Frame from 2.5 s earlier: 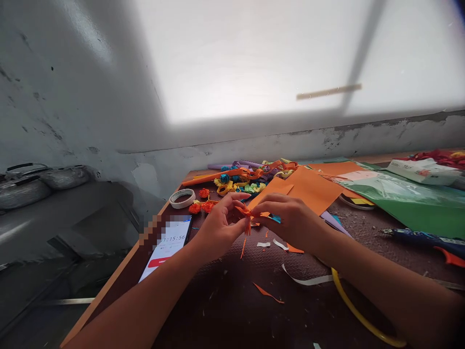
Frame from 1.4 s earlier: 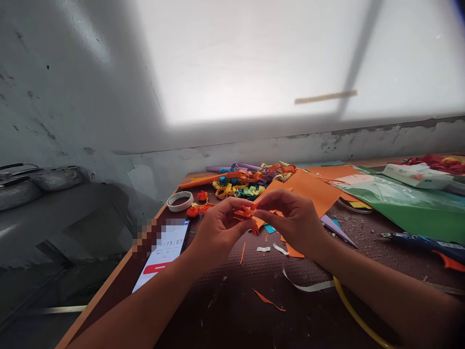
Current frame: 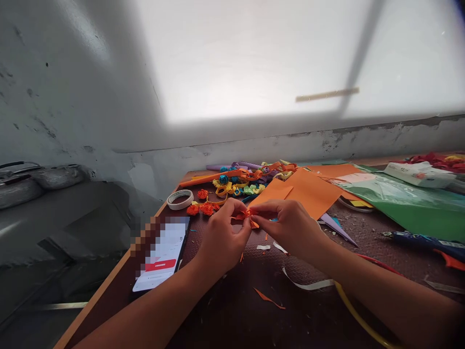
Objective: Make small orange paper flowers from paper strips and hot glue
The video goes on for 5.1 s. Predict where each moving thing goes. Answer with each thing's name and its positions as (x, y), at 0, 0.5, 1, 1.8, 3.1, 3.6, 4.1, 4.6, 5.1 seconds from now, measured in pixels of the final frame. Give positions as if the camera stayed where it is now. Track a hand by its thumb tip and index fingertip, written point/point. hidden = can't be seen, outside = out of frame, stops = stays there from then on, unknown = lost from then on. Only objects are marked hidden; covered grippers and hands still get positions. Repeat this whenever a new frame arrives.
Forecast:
orange paper flower: (248, 217) (252, 218) (249, 217) (249, 224) (252, 230) (252, 213) stops
left hand: (249, 218)/(249, 215) (257, 218)/(256, 210) (254, 214)/(248, 211) (249, 216)/(249, 219) (251, 214)/(249, 218) (251, 208)/(246, 212) (253, 212)/(247, 213) (253, 213)/(250, 214) (249, 215)/(253, 212)
right hand: (254, 218)/(246, 217) (258, 217)/(249, 221) (257, 219)/(253, 224) (261, 224)/(256, 231) (266, 230)/(257, 215) (258, 211)/(255, 208) (254, 214)/(251, 214) (255, 214)/(253, 220) (257, 213)/(257, 218)

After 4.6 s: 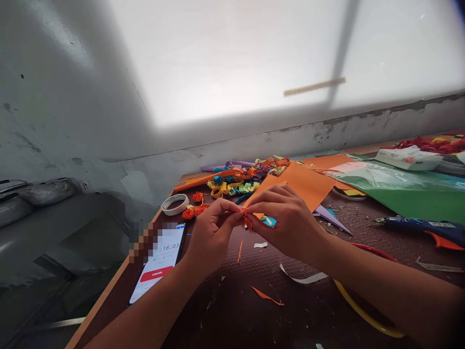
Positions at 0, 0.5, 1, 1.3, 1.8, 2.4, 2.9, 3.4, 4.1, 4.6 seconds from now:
left hand: (245, 213)/(242, 215) (241, 215)/(245, 212) (243, 216)/(246, 212) (245, 216)/(248, 213) (243, 215)/(244, 214) (242, 214)/(244, 215) (241, 211)/(243, 213) (238, 209)/(235, 210) (230, 209)/(241, 207) (239, 215)/(241, 215)
right hand: (247, 214)/(246, 220) (249, 213)/(250, 218) (250, 213)/(251, 215) (249, 212)/(251, 216) (249, 213)/(250, 217) (253, 222)/(249, 226) (254, 221)/(256, 230) (256, 212)/(248, 199) (255, 210)/(249, 210) (249, 212)/(248, 214)

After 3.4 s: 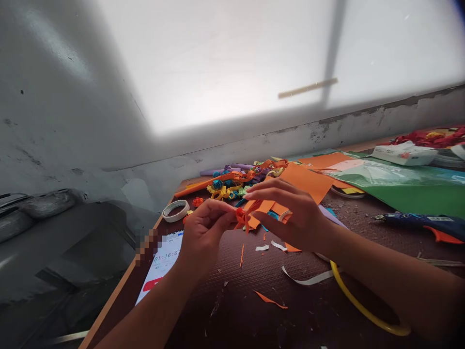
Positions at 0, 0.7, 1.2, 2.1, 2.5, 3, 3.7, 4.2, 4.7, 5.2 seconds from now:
left hand: (237, 213)/(235, 215) (231, 213)/(241, 211) (239, 219)/(241, 218) (238, 220)/(242, 223) (248, 217)/(252, 202) (247, 216)/(243, 213) (243, 221)/(245, 223) (242, 232)/(249, 228) (242, 232)/(251, 229) (244, 238)/(245, 223)
right hand: (255, 216)/(247, 203) (254, 213)/(249, 214) (249, 216)/(248, 218) (247, 206)/(248, 201) (243, 213)/(249, 201) (245, 222)/(247, 215) (249, 226)/(248, 220) (250, 227)/(251, 224) (251, 226)/(252, 223) (252, 230)/(256, 229)

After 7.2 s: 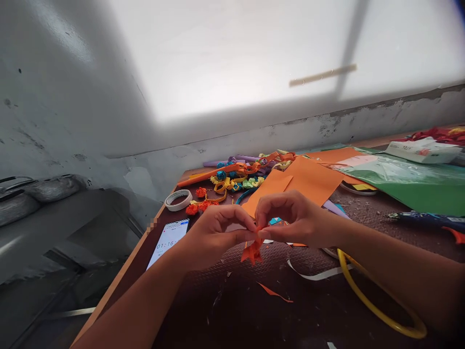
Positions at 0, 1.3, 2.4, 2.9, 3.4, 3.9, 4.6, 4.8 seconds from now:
orange paper flower: (253, 248) (253, 242) (254, 243) (254, 242) (255, 229) (249, 208) stops
left hand: (260, 236)/(255, 235) (260, 239)/(254, 236) (258, 235)/(254, 229) (257, 232)/(255, 235) (254, 224)/(252, 222) (244, 215)/(252, 220) (241, 211)/(247, 213) (241, 212)/(249, 214)
right hand: (260, 239)/(262, 232) (260, 244)/(263, 231) (262, 236)/(260, 228) (260, 230)/(260, 230) (259, 218)/(259, 218) (249, 207)/(250, 212) (251, 202)/(254, 211) (252, 201)/(255, 210)

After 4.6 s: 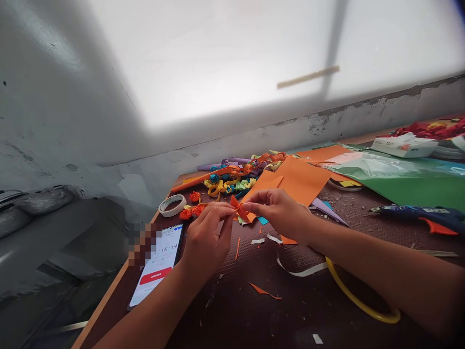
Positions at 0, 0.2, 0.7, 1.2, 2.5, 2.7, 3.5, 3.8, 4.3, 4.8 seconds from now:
left hand: (230, 215)/(235, 217) (230, 216)/(237, 217) (230, 214)/(236, 215) (229, 214)/(232, 213) (225, 211)/(229, 214) (226, 213)/(229, 217) (225, 217)/(229, 195) (223, 212)/(231, 198) (233, 214)/(238, 205) (225, 210)/(232, 205)
right hand: (240, 206)/(243, 214) (239, 205)/(244, 213) (242, 205)/(241, 214) (246, 213)/(238, 210) (245, 213)/(236, 207) (243, 215)/(234, 211) (248, 209)/(237, 205) (249, 210)/(239, 206) (248, 209)/(239, 200) (248, 210)/(240, 204)

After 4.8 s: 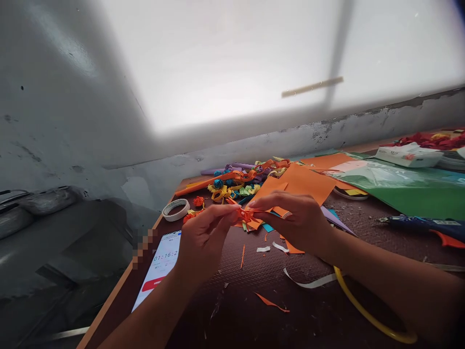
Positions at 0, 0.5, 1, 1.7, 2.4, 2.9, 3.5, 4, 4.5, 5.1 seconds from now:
left hand: (234, 216)/(240, 212) (238, 219)/(244, 217) (239, 221)/(229, 216) (238, 224)/(245, 209) (240, 218)/(243, 212) (246, 219)/(244, 212) (257, 221)/(251, 210) (254, 219)/(242, 214) (252, 215)/(242, 203) (245, 228)/(238, 229)
right hand: (257, 217)/(249, 211) (253, 218)/(247, 210) (257, 217)/(245, 207) (248, 218)/(244, 209) (251, 214)/(252, 207) (250, 215)/(242, 213) (252, 217)/(246, 222) (251, 211)/(245, 205) (249, 213)/(250, 212) (246, 229)/(255, 213)

